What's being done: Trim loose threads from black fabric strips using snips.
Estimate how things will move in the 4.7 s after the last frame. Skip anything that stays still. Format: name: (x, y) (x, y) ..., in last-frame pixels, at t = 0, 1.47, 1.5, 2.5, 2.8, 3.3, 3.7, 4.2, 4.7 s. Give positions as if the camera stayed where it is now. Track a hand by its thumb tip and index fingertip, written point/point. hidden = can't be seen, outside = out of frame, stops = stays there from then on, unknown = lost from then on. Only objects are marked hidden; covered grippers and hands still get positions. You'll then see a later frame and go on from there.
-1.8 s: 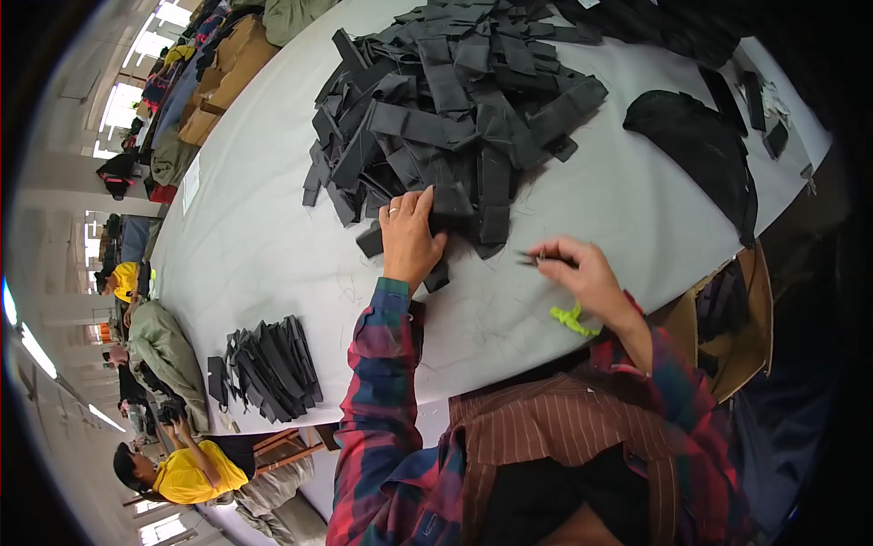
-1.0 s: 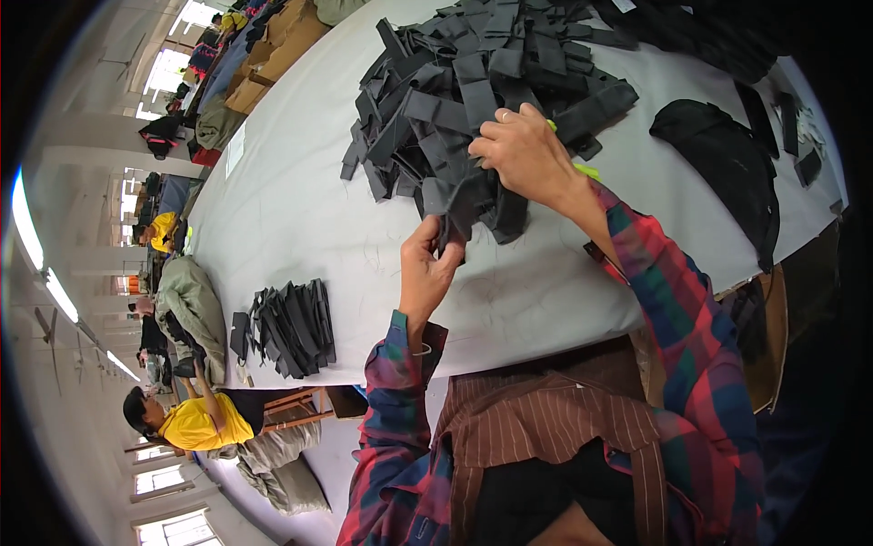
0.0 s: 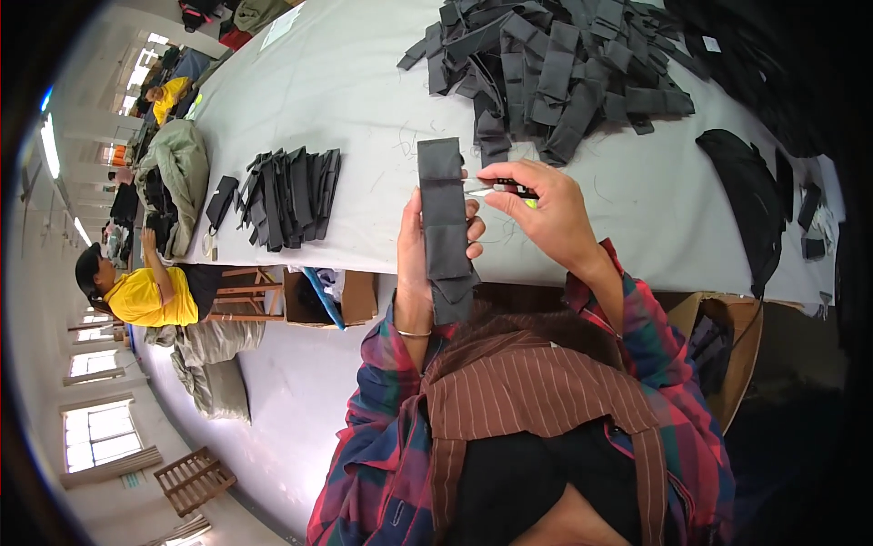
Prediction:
thread snips with neon yellow cord: (498, 187) (489, 275) (490, 274) (519, 229) (492, 275) (482, 284) (479, 306) (477, 286) (468, 288)
black fabric strip: (445, 229) (464, 311) (466, 310) (460, 301) (458, 303) (466, 312) (468, 309) (471, 311) (474, 315)
left hand: (411, 189)/(461, 172) (443, 257)/(466, 246) (445, 258)/(468, 248) (437, 229)/(464, 235) (424, 227)/(462, 218) (433, 233)/(463, 213) (439, 233)/(471, 215) (440, 234)/(474, 224) (452, 238)/(487, 229)
right hand: (492, 195)/(488, 174) (498, 285)/(468, 271) (500, 285)/(469, 272) (519, 240)/(508, 218) (491, 283)/(489, 269) (479, 289)/(484, 278) (475, 309)/(477, 298) (477, 294)/(478, 284) (469, 291)/(478, 280)

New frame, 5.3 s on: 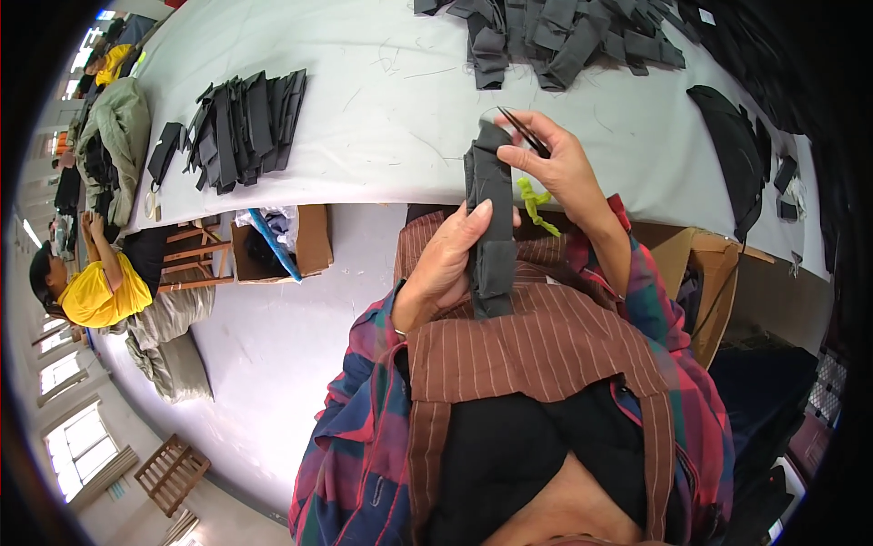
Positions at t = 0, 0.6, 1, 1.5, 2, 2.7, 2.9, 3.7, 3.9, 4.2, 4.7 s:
thread snips with neon yellow cord: (525, 134) (560, 111) (533, 148) (556, 123) (514, 165) (516, 167) (577, 137) (510, 164) (505, 180) (495, 179) (502, 181)
black fabric strip: (491, 216) (492, 207) (458, 212) (435, 133) (417, 129) (450, 146) (493, 156) (468, 155) (473, 153) (470, 168) (477, 180)
left hand: (477, 199)/(510, 209) (494, 219)/(478, 193) (442, 212)/(455, 177) (488, 160)/(490, 126) (443, 149)/(454, 135) (479, 201)/(491, 180) (481, 213)/(491, 203) (427, 144)/(477, 144) (431, 173)/(467, 160) (453, 186)/(469, 176) (458, 193)/(458, 175)
right hand: (499, 156)/(493, 127) (529, 123)/(523, 115) (499, 177)/(494, 169) (512, 124)/(516, 132) (481, 167)/(477, 129) (488, 162)/(476, 150) (542, 126)/(539, 127) (487, 175)/(484, 143) (487, 190)/(482, 159) (483, 179)/(477, 168) (490, 185)/(481, 173)

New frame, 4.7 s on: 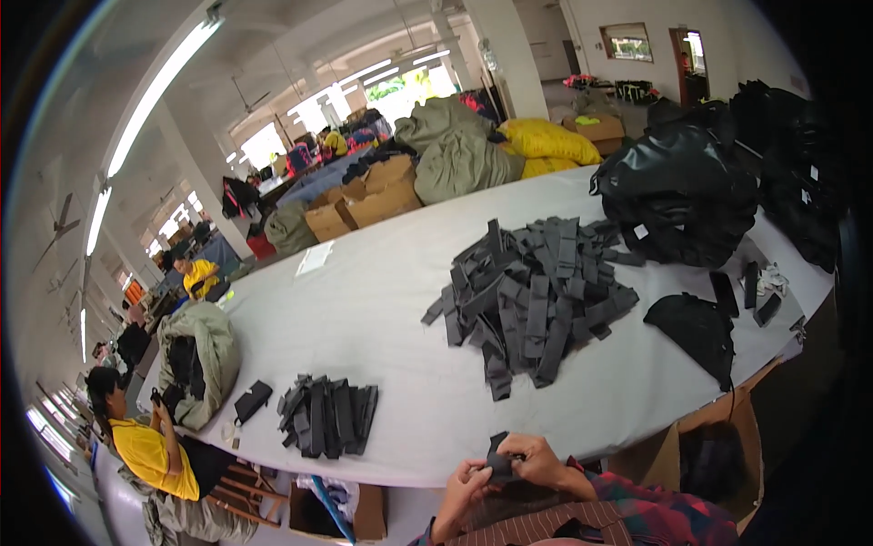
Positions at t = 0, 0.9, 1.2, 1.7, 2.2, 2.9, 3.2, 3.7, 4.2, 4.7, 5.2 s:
thread snips with neon yellow cord: (514, 457) (504, 461) (517, 443) (489, 446) (481, 462) (491, 459) (490, 462) (504, 448) (503, 451) (500, 448) (508, 447)
black fabric strip: (498, 460) (483, 443) (459, 447) (431, 444) (440, 453) (448, 452) (449, 450) (450, 452) stops
left hand: (486, 471)/(486, 459) (505, 462)/(502, 448) (472, 455)/(470, 439) (440, 446)/(431, 429) (452, 456)/(446, 439) (462, 454)/(458, 439) (463, 455)/(460, 437) (462, 453)/(454, 435) (461, 452)/(454, 436) (457, 452)/(448, 434) (449, 454)/(448, 435)
right hand: (506, 462)/(499, 455) (499, 466)/(491, 458) (512, 460)/(502, 438) (489, 450)/(483, 442) (484, 465)/(480, 456) (489, 467)/(493, 456) (487, 470)/(493, 459) (504, 455)/(506, 444) (500, 458)/(505, 447) (502, 458)/(484, 450) (505, 453)/(496, 442)

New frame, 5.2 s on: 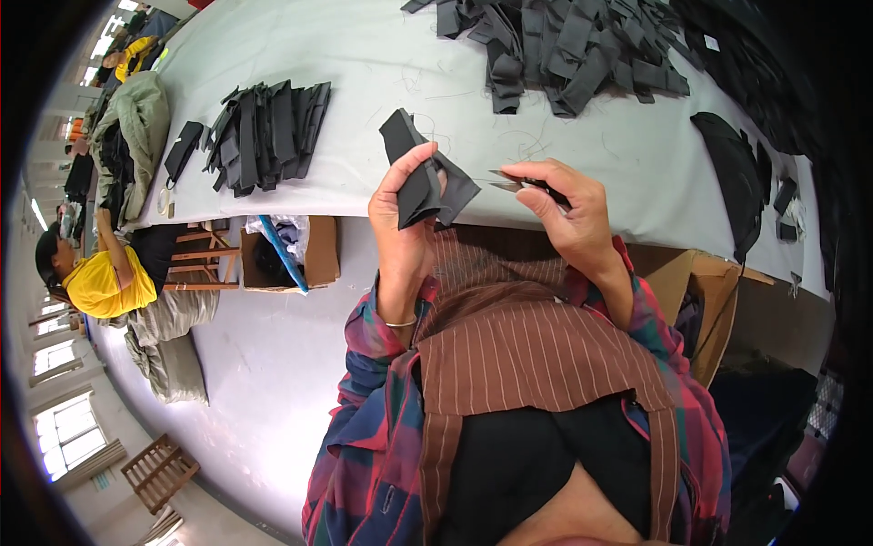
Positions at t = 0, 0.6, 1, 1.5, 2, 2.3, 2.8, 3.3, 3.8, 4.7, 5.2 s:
thread snips with neon yellow cord: (527, 183) (501, 195) (499, 206) (512, 151) (497, 166) (487, 174) (511, 183) (526, 171) (521, 215) (543, 192) (542, 182)
black fabric strip: (421, 173) (423, 177) (441, 192) (465, 219) (462, 235) (472, 240) (476, 244) (485, 248) (486, 248) (467, 181) (476, 174)
left hand: (432, 175)/(432, 145) (441, 179)/(432, 147) (458, 189)/(448, 155) (453, 180)/(465, 144) (444, 175)/(462, 167) (456, 180)/(477, 177) (446, 201)/(488, 204) (484, 237)/(505, 222) (496, 275)/(499, 222) (435, 197)/(439, 166) (462, 173)/(467, 156)
right hand: (520, 192)/(510, 171) (500, 203)/(500, 189) (491, 211)/(489, 191) (489, 162)/(488, 175) (493, 171)/(492, 150) (491, 177)/(488, 163) (492, 189)/(486, 175) (513, 174)/(495, 188) (501, 231)/(502, 239) (515, 203)/(510, 194) (519, 191)/(517, 176)

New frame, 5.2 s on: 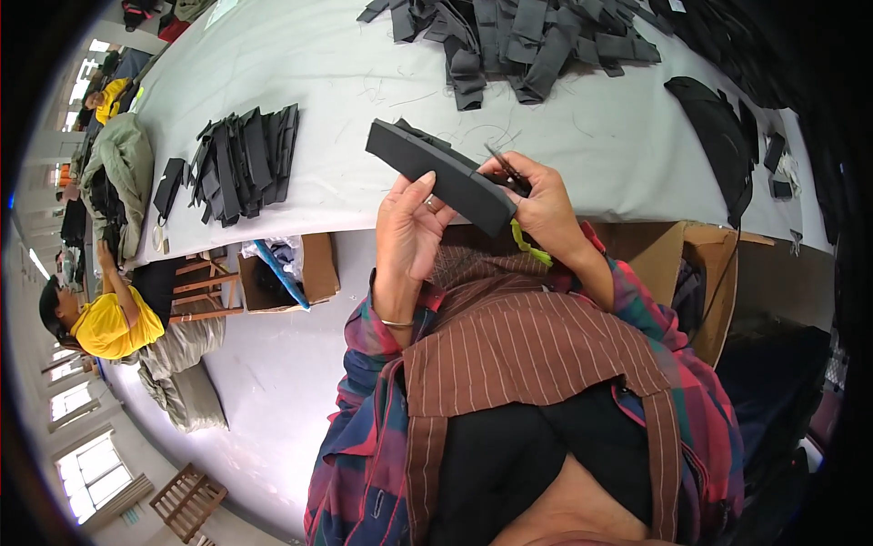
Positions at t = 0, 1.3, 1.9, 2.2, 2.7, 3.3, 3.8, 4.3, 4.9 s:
thread snips with neon yellow cord: (510, 172) (485, 199) (482, 148) (484, 152) (482, 155) (487, 131) (472, 138) (481, 227) (460, 215)
black fabric strip: (442, 175) (433, 168) (453, 194) (452, 197) (456, 206) (457, 212) (457, 223) (453, 215) (437, 198)
left hand: (426, 176)/(431, 157) (429, 175)/(429, 154) (441, 193)/(446, 172) (437, 195)/(444, 172) (445, 204)/(452, 181) (447, 218)/(447, 183) (449, 228)/(446, 171) (432, 207)/(442, 184) (427, 184)/(427, 162)
right hand: (487, 185)/(484, 170) (483, 207)/(487, 195) (479, 160)/(480, 142) (481, 162)/(482, 144) (483, 156)/(489, 147) (478, 135)/(482, 121) (472, 144)/(474, 130) (487, 207)/(476, 196) (460, 226)/(462, 208)

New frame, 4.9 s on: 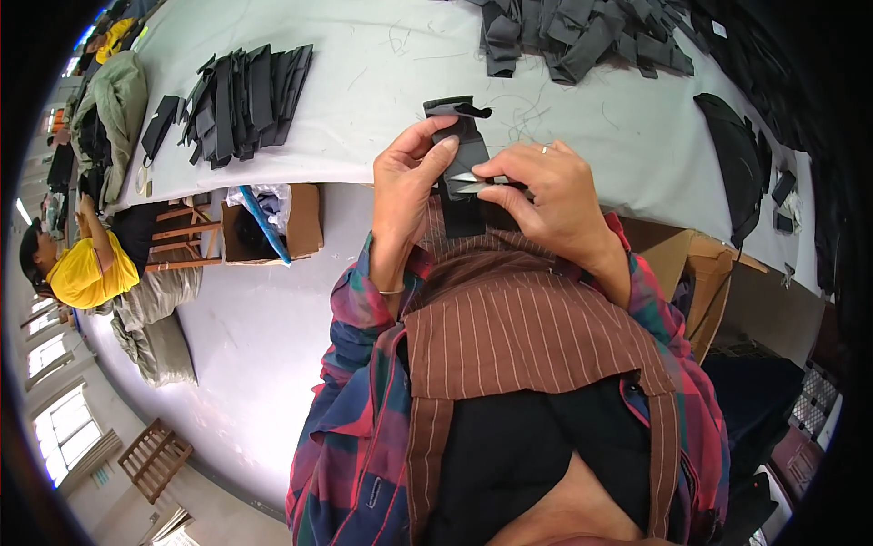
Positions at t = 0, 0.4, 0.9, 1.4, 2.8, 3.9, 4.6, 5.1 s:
thread snips with neon yellow cord: (486, 182) (483, 192) (502, 157) (489, 162) (508, 173) (520, 149) (529, 148) (520, 178)
black fabric strip: (460, 161) (463, 167) (468, 171) (476, 180) (477, 184) (480, 179) (478, 209) (498, 224)
left hand: (452, 144)/(454, 121) (457, 151)/(458, 127) (469, 173)/(461, 132) (479, 184)/(475, 140) (450, 156)/(449, 169) (431, 121)/(463, 136) (433, 144)/(481, 173) (500, 230)/(500, 205)
right hand: (484, 194)/(489, 175) (488, 197)/(495, 186) (496, 163)/(503, 155) (491, 167)/(499, 159) (500, 179)/(505, 170) (514, 157)/(520, 144) (519, 152)/(521, 140) (511, 185)/(511, 172)

